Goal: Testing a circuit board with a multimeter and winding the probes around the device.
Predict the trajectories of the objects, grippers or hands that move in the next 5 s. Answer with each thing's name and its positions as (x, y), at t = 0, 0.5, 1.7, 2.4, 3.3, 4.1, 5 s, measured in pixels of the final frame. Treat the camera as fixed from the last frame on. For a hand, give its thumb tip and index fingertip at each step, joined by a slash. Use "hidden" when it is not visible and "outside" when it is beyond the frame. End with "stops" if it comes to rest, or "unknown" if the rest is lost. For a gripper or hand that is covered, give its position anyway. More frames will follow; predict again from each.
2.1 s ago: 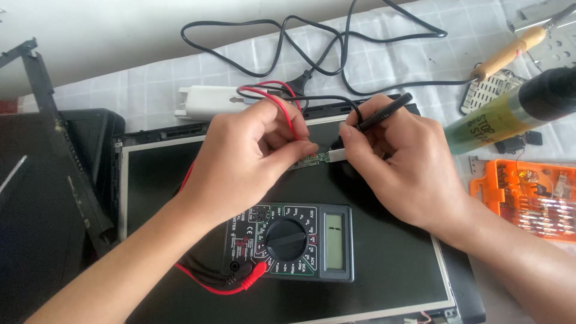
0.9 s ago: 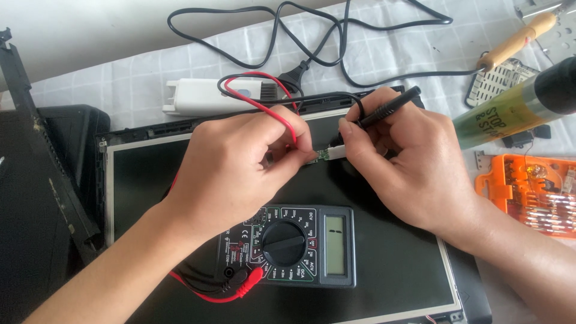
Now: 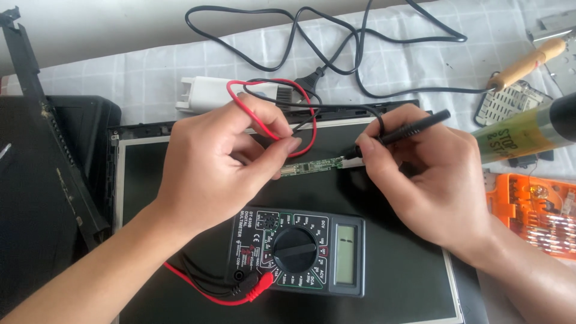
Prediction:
black multimeter probe: (396, 135) (376, 167) (414, 166) (403, 180) (395, 197) (401, 177) (397, 187)
narrow green circuit board: (333, 164) (333, 164) (333, 164) (344, 152) (352, 150) (345, 147) (347, 153)
left hand: (295, 137)/(278, 143) (296, 140)/(283, 146) (291, 141)/(284, 149) (298, 150)/(285, 155) (296, 149)/(287, 156) (298, 143)/(286, 152) (294, 141)/(286, 152)
right hand: (366, 141)/(372, 145) (348, 169)/(351, 161) (384, 154)/(393, 169) (379, 157)/(391, 169) (371, 182)/(386, 187) (372, 176)/(383, 168) (368, 181)/(386, 179)

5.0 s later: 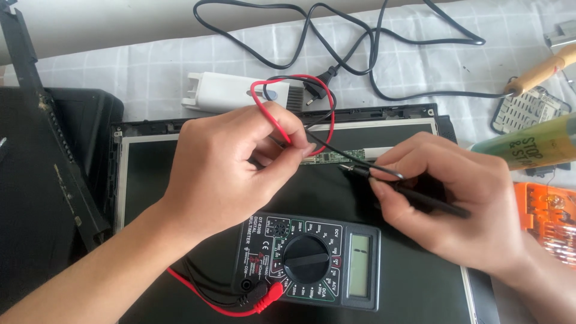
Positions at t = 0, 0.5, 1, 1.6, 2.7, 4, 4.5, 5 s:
red multimeter probe: (284, 149) (283, 147) (275, 159) (271, 163) (279, 170) (283, 173) (279, 173) (278, 173)
black multimeter probe: (407, 192) (395, 197) (394, 199) (394, 202) (389, 202) stops
left hand: (303, 142)/(295, 153) (305, 141)/(294, 153) (305, 162)/(291, 165) (296, 166)/(287, 170) (287, 173)/(270, 183) (292, 155)/(280, 178) (294, 154)/(277, 173) (290, 152)/(279, 170)
right hand: (377, 185)/(396, 184) (365, 194)/(370, 183) (367, 197)/(370, 188) (371, 204)/(368, 189) (366, 211)/(363, 186) stops

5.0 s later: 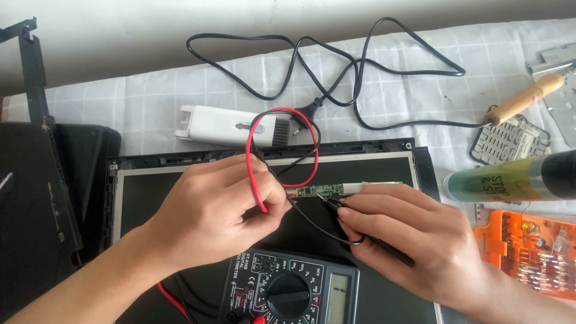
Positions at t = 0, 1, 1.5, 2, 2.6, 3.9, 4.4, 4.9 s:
red multimeter probe: (268, 207) (267, 207) (268, 206) (264, 208) (259, 228) (223, 187) (235, 171) (250, 173)
left hand: (280, 186)/(268, 206) (277, 191)/(266, 213) (284, 191)/(270, 212) (277, 188)/(264, 212) (312, 235)/(275, 244) (277, 170)/(271, 171) (281, 170)/(274, 167) (287, 179)/(284, 170)

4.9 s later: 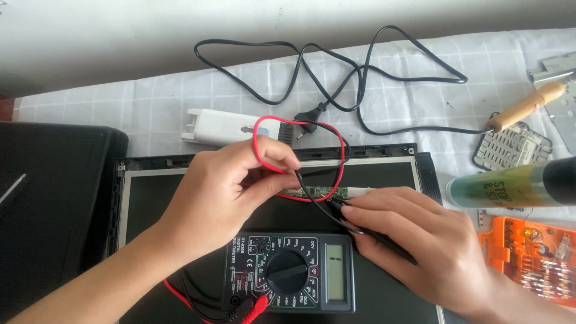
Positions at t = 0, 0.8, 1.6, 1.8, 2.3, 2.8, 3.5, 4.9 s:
red multimeter probe: (261, 175) (243, 183) (264, 178) (262, 179) (262, 179) (262, 180) (269, 180) (275, 179)
left hand: (297, 181)/(294, 172) (295, 192)/(289, 187) (296, 179)/(288, 176) (297, 182)/(289, 179) (296, 186)/(286, 181) (297, 190)/(294, 179) (295, 184)/(303, 172) (299, 189)/(295, 175)
right hand: (355, 234)/(348, 214) (359, 236)/(353, 214) (360, 238)/(352, 217) (358, 240)/(351, 219) (362, 243)/(352, 220) (362, 243)/(353, 219) (362, 244)/(352, 218) (359, 239)/(352, 219)

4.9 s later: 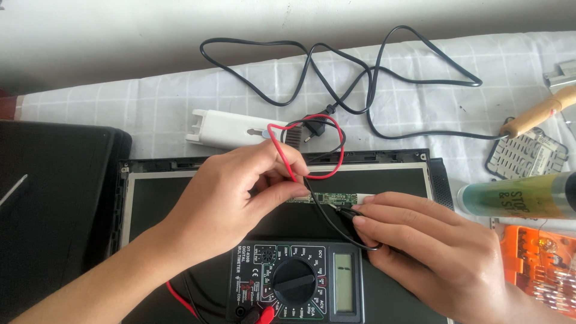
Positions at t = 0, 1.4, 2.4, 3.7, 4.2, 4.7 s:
red multimeter probe: (281, 182) (283, 182) (284, 184) (276, 201) (277, 198) (275, 204)
left hand: (304, 193)/(301, 179) (300, 187)/(314, 174) (300, 188)/(313, 176) (297, 216)/(295, 214) (294, 198)/(291, 207) (292, 197)/(287, 210)

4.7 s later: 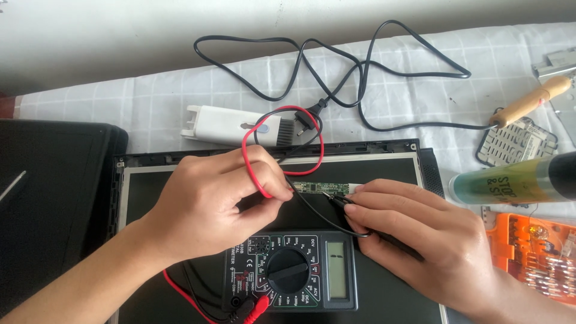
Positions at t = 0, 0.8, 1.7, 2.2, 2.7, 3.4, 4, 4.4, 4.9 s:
red multimeter probe: (266, 194) (274, 185) (254, 179) (250, 187) (262, 216) (256, 195) (272, 218) (278, 208) (274, 220)
black multimeter probe: (378, 229) (420, 193) (382, 182) (383, 155) (376, 146) (374, 144) (439, 160) (393, 176) (401, 202)
narrow green circuit board: (346, 189) (338, 220) (358, 224) (356, 218) (327, 202) (306, 193) (316, 208) (307, 225) (313, 223)
left hand: (284, 187)/(278, 199) (287, 193)/(278, 187) (273, 182)/(270, 183) (277, 193)/(275, 192) (284, 225)/(280, 223) (278, 199)/(275, 200) (291, 228)/(282, 228) (292, 217)/(287, 217) (294, 228)/(278, 234)
right hand: (356, 230)/(351, 214) (399, 201)/(365, 186) (375, 201)/(383, 204) (375, 185)/(359, 177) (358, 183)/(353, 172) (342, 186)/(353, 166) (399, 152)/(435, 177) (411, 142)/(345, 172) (367, 209)/(352, 189)

